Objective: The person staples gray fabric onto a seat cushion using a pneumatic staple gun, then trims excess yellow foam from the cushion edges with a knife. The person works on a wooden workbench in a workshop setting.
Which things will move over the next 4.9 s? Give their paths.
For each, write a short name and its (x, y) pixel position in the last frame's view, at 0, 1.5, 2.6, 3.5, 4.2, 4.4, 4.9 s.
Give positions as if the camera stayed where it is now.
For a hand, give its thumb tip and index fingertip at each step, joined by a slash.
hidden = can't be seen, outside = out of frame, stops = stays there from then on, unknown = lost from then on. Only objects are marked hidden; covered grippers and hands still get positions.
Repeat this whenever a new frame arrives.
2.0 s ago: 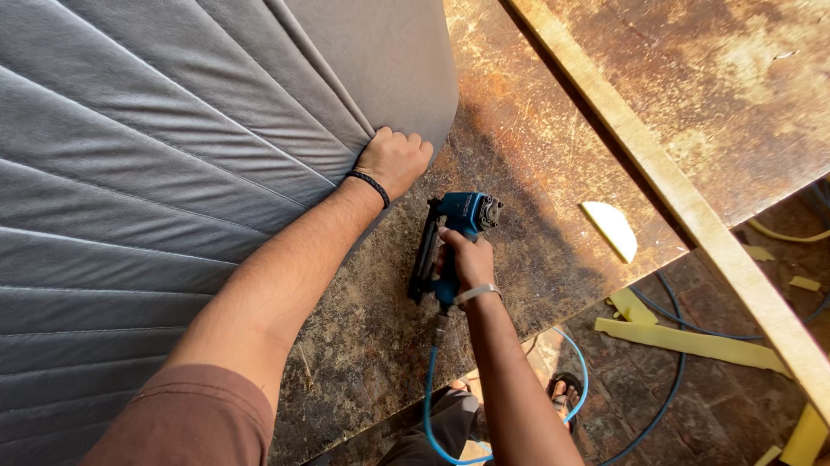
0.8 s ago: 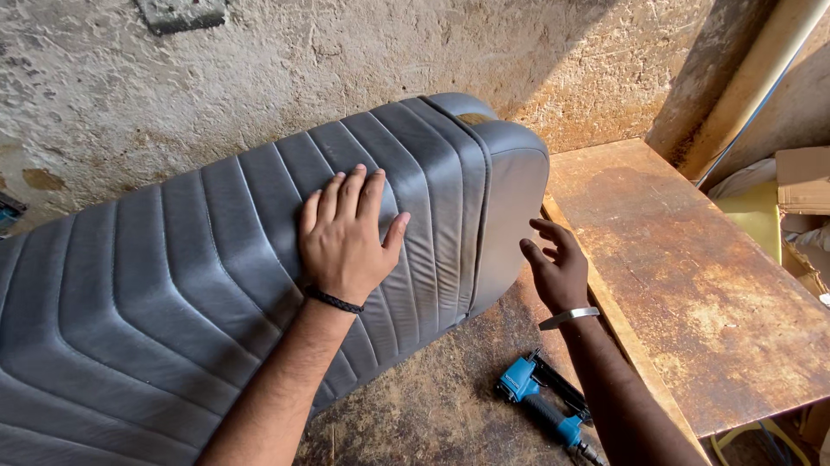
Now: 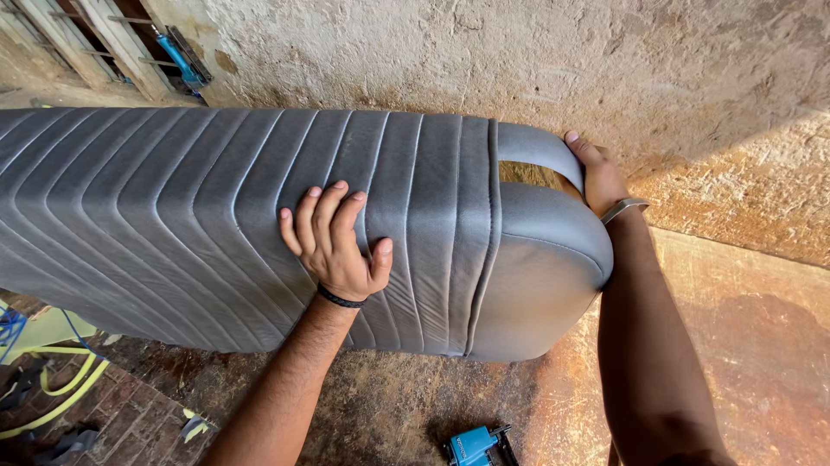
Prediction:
blue pneumatic staple gun: (480, 450) (480, 450) (480, 450) (496, 462) (439, 215) (329, 214) (317, 191)
gray ribbed seat cushion: (298, 233) (271, 227) (283, 214) (278, 213) (253, 208) (247, 202) (240, 204)
left hand: (386, 236)/(357, 192) (339, 237)/(333, 219) (338, 247)/(338, 228) (318, 236)/(352, 226) (341, 236)/(351, 227) (339, 240)/(352, 234) (342, 242)/(353, 234)
right hand: (568, 138)/(559, 168) (373, 217)/(357, 201) (368, 219)/(353, 208) outside/(504, 456) (514, 237)/(541, 241) (434, 228)/(463, 235) (435, 220)/(455, 212)

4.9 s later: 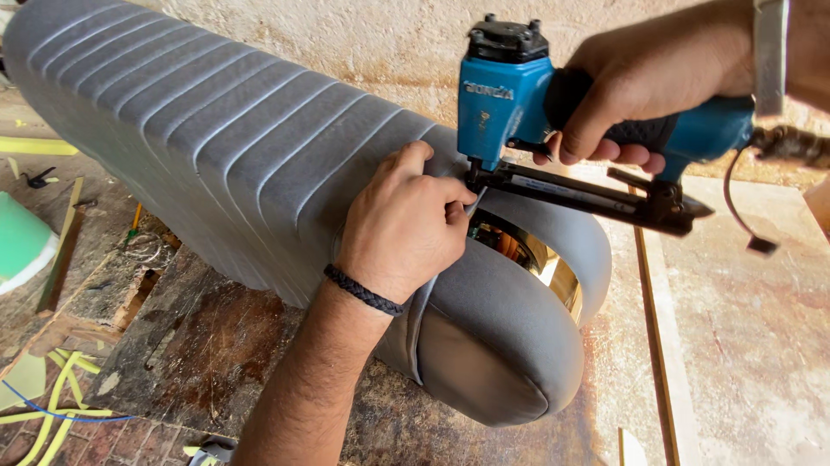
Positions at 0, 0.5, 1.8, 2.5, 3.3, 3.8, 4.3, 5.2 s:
blue pneumatic staple gun: (584, 127) (568, 126) (588, 191) (570, 180) (687, 279) (572, 348) (585, 360) (585, 360)
gray ribbed seat cushion: (298, 194) (302, 186) (297, 212) (279, 214) (338, 204) (358, 203) (356, 192) (363, 191)
left hand: (461, 209)/(468, 199) (462, 211)/(467, 202) (423, 246)/(413, 245) (396, 247)/(403, 250) (420, 267)/(400, 226) (417, 233)/(387, 177) (442, 215)/(403, 151) (449, 195)/(437, 170)
right hand: (564, 169)/(579, 158) (554, 172)/(578, 164) (560, 236)/(610, 231) (557, 233)/(574, 220) (672, 282)/(673, 291) (556, 371)/(574, 333) (496, 200)/(474, 172) (452, 156)/(455, 142)

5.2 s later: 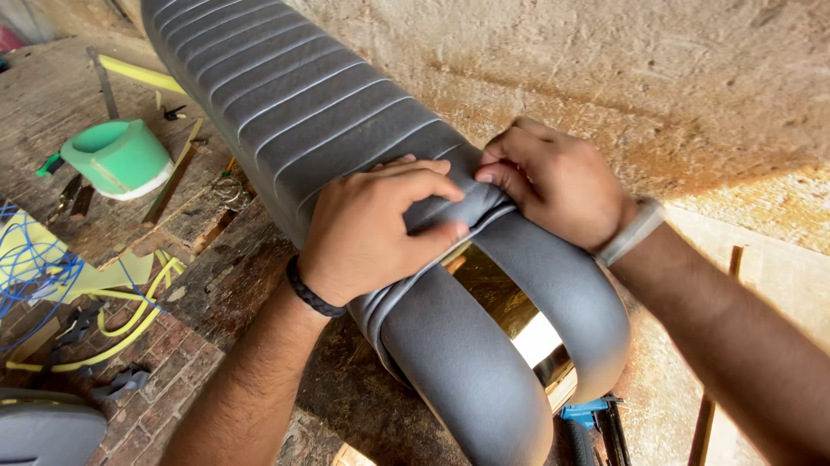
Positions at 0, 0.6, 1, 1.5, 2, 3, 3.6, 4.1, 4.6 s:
gray ribbed seat cushion: (376, 194) (389, 204) (393, 196) (419, 201) (394, 192) (362, 174) (361, 227) (368, 220) (393, 230)
left hand: (457, 219)/(451, 190) (380, 270)/(413, 238) (371, 265)/(412, 234) (398, 329)/(376, 260) (354, 261)/(350, 201) (288, 133)/(320, 133) (373, 124)/(371, 115) (247, 99)/(234, 108) unknown
right hand: (482, 176)/(492, 162) (450, 275)/(417, 194) (436, 246)/(408, 175) (399, 214)/(372, 154) (388, 210)/(377, 149) (422, 403)/(415, 340) (631, 248)/(646, 204) (639, 319)/(636, 307) (589, 352)/(622, 364)

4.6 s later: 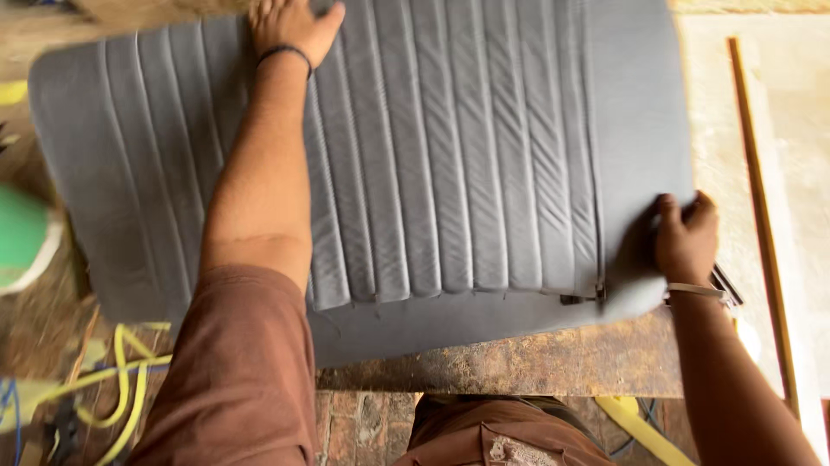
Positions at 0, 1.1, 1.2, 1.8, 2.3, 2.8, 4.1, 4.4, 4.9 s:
blue pneumatic staple gun: (722, 287) (680, 259) (694, 271) (508, 201) (389, 227) (389, 227) (389, 227) (389, 227) (458, 198)
gray ribbed seat cushion: (370, 168) (381, 187) (387, 184) (423, 168) (423, 168) (423, 168) (432, 193) (416, 194) (393, 202)
long flat knife: hidden hidden hidden (256, 377) (216, 377) (11, 328) (22, 363) stops
right hand: (668, 200)/(696, 197) (661, 290)/(690, 258) (676, 281)/(697, 265) (529, 226)/(535, 181) (318, 272)/(319, 248) (308, 281)/(307, 254) (271, 314)/(268, 314) (331, 302)/(320, 285) (467, 223)/(507, 193)

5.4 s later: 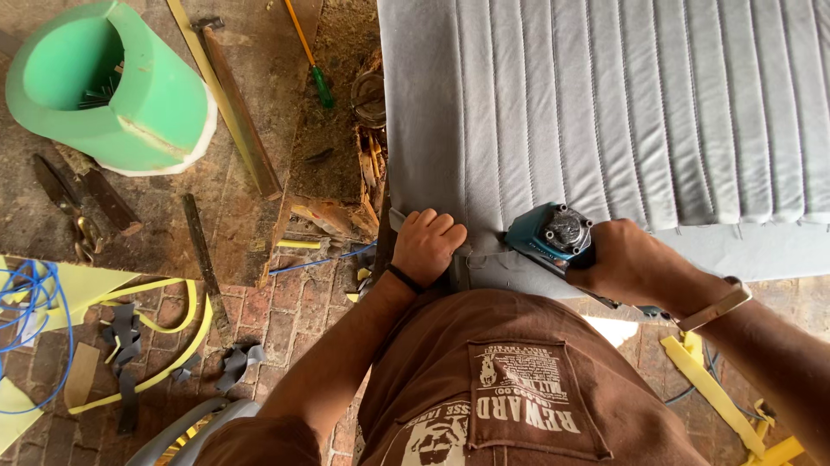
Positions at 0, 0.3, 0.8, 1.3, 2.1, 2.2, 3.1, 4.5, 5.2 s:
blue pneumatic staple gun: (571, 252) (541, 252) (788, 153) outside outside outside (820, 262) outside outside
gray ribbed seat cushion: (622, 123) (621, 125) (633, 143) (665, 128) (678, 119) (669, 112) (631, 139) (631, 102) (632, 123)
left hand: (450, 231)/(447, 244) (447, 236)/(449, 240) (434, 237)/(433, 235) (494, 118)/(481, 77) (695, 207)/(733, 186) (691, 216)/(732, 198) (685, 249)/(730, 195) (792, 199)/(829, 174) (707, 184)/(753, 155)
right hand: (566, 276)/(596, 274) (544, 277)/(572, 273) (757, 191)/(779, 159) (716, 220)/(680, 232) (669, 232)/(666, 261) (664, 230)/(661, 254) (763, 265)/(770, 278) outside (801, 257)/(803, 275)

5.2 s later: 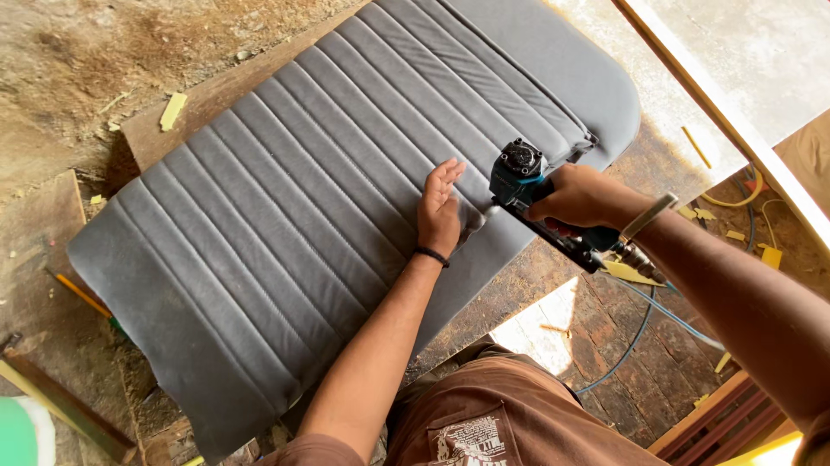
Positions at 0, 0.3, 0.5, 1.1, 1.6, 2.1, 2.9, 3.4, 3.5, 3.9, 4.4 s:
blue pneumatic staple gun: (547, 207) (523, 227) (523, 221) (463, 173) (463, 173) (461, 165) (473, 279) (426, 322) (408, 338) (371, 370) (349, 382)
gray ribbed seat cushion: (350, 207) (350, 208) (350, 208) (376, 192) (376, 205) (370, 213) (356, 223) (345, 228) stops
left hand: (450, 199)/(455, 164) (380, 239)/(387, 223) (366, 277)/(359, 256) (359, 327)/(350, 323) (382, 268)/(383, 233) (400, 299)/(409, 263) (405, 300)/(409, 257) (335, 274)/(341, 251) (327, 270)/(340, 252) (268, 283)/(295, 263) (230, 321)/(252, 292)
right hand: (530, 218)/(544, 227) (513, 235)/(530, 245) (506, 225)/(522, 226) (388, 288)/(393, 321) (386, 302)/(407, 326) (456, 196)/(467, 137) (472, 284)/(486, 290) (426, 328)/(444, 334) (415, 341)/(434, 346) (379, 375)/(400, 376) (363, 389)/(387, 380)

